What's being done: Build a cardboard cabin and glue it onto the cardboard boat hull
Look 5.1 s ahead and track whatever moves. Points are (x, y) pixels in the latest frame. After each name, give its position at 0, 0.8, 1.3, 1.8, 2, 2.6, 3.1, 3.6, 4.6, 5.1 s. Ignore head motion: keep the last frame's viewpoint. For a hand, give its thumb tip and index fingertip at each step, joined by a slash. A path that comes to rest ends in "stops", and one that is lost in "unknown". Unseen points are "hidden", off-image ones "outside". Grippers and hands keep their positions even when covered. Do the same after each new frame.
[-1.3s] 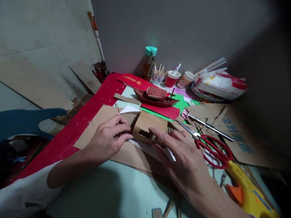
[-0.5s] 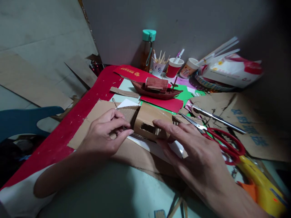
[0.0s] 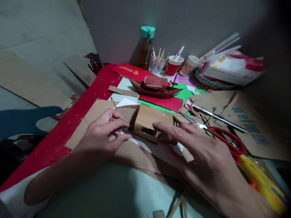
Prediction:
curved cardboard cabin piece with windows: (152, 124) (154, 125) (152, 124) (153, 121) (153, 121) (153, 122) (155, 126) (156, 126) (154, 131) (156, 130)
corrugated cardboard boat hull: (150, 131) (151, 131) (150, 131) (151, 128) (150, 128) (144, 137) (147, 141) (148, 142) (153, 149) (152, 147)
left hand: (128, 131)/(129, 127) (126, 128)/(129, 132) (124, 128)/(129, 132) (122, 111)/(126, 100) (135, 112)/(141, 99) (139, 122)/(145, 106) (141, 128)/(149, 112) (142, 128)/(148, 111) (134, 138)/(142, 111) (147, 105)/(142, 97)
right hand: (169, 142)/(154, 128) (170, 142)/(156, 129) (172, 144)/(153, 135) (171, 143)/(153, 128) (174, 140)/(154, 126) (175, 129)/(167, 114) (177, 129)/(170, 113) (184, 127)/(172, 115) (175, 136)/(167, 114) (166, 160)/(167, 116)

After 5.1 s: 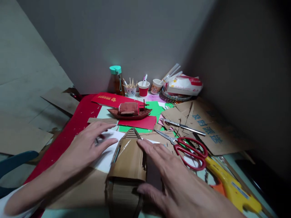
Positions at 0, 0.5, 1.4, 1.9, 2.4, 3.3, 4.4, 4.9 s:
curved cardboard cabin piece with windows: (130, 159) (133, 164) (130, 179) (132, 178) (129, 174) (135, 170) (133, 165) (133, 166)
corrugated cardboard boat hull: (127, 179) (132, 180) (127, 172) (127, 169) (125, 165) (143, 185) (149, 173) (148, 174)
left hand: (118, 138)/(117, 128) (129, 135)/(133, 134) (115, 153)/(132, 152) (118, 158)/(135, 153) (122, 153)/(136, 150) (137, 155)/(143, 154) (134, 153)/(139, 149) (133, 154)/(140, 154)
right hand: (142, 188)/(138, 142) (151, 177)/(143, 136) (158, 170)/(145, 167) (157, 168)/(146, 163) unknown

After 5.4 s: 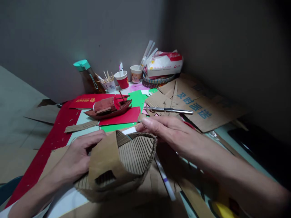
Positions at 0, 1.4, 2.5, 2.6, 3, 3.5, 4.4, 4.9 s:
curved cardboard cabin piece with windows: (108, 161) (118, 151) (114, 169) (116, 165) (117, 165) (105, 158) (118, 204) (129, 107)
corrugated cardboard boat hull: (119, 168) (119, 163) (120, 172) (121, 171) (120, 173) (108, 187) (116, 194) (131, 156)
left hand: (110, 151)/(112, 152) (107, 147)/(110, 151) (87, 149)/(98, 137) (87, 153)/(98, 142) (81, 153)/(96, 144) (68, 172)/(64, 151) (107, 166)/(121, 165) (112, 144)/(114, 138)
right hand: (143, 116)/(141, 135) (139, 161)/(124, 140) (134, 184)/(119, 160) (135, 178)/(120, 154) (137, 175)/(119, 149) (136, 175)/(121, 163) (138, 144)/(118, 145) (139, 127)/(130, 128)

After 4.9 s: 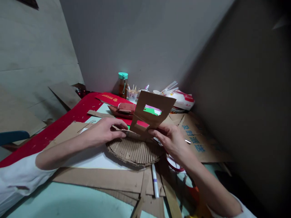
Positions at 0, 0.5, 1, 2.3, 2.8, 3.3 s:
curved cardboard cabin piece with windows: (150, 115) (150, 114) (139, 137) (138, 136) (139, 145) (139, 147)
corrugated cardboard boat hull: (135, 150) (136, 151) (135, 154) (139, 153) (136, 157) (137, 159)
left hand: (127, 134)/(128, 131) (128, 133)/(129, 134) (129, 136)/(132, 137) (134, 141)/(132, 143) (129, 140)/(132, 143) (130, 135)/(133, 139)
right hand: (151, 131)/(144, 129) (147, 133)/(145, 134) (156, 141)/(146, 142) (161, 127)/(152, 127) (151, 157)/(147, 152) (152, 164)/(146, 162)

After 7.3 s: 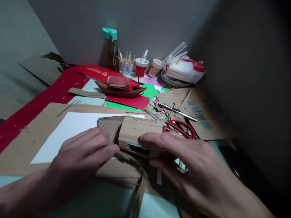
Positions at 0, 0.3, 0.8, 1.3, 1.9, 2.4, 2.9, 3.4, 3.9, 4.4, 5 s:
curved cardboard cabin piece with windows: (140, 134) (138, 132) (139, 133) (138, 126) (137, 124) (141, 122) stops
corrugated cardboard boat hull: (133, 143) (133, 140) (139, 143) (140, 141) (139, 140) stops
left hand: (110, 150)/(121, 154) (116, 140)/(121, 127) (124, 140)/(128, 132) (121, 124)/(126, 119) (126, 143)/(120, 118) (124, 137)/(124, 126) (125, 136)/(123, 126) (125, 139)/(123, 127) (124, 140)/(123, 129) (124, 139)/(120, 128) (125, 138)/(120, 127)
right hand: (156, 158)/(140, 144) (152, 156)/(141, 133) (171, 131)/(156, 128) (161, 133)/(155, 134) (157, 142)/(152, 141) (157, 141)/(157, 143) (154, 144)/(152, 135) (157, 143)/(157, 113) (155, 146)/(156, 114) (154, 145)/(157, 113) (154, 145)/(159, 109)

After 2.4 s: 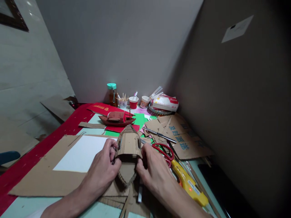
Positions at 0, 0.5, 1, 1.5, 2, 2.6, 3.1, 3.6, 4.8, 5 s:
left hand: (117, 158)/(117, 149) (117, 158)/(116, 149) (117, 160)/(116, 150) (117, 162)/(117, 152) (117, 161)/(115, 152) (117, 159)/(115, 150) (117, 159)/(113, 149) (119, 158)/(116, 149) (118, 147)/(123, 138) (118, 146)/(124, 140)
right hand: (141, 160)/(140, 161) (139, 163)/(138, 156) (142, 162)/(142, 138) (141, 166)/(141, 138) (140, 165)/(142, 138) (140, 165)/(142, 135) (140, 163)/(143, 133) (143, 159)/(142, 134) (134, 152)/(136, 140) (133, 153)/(136, 140)

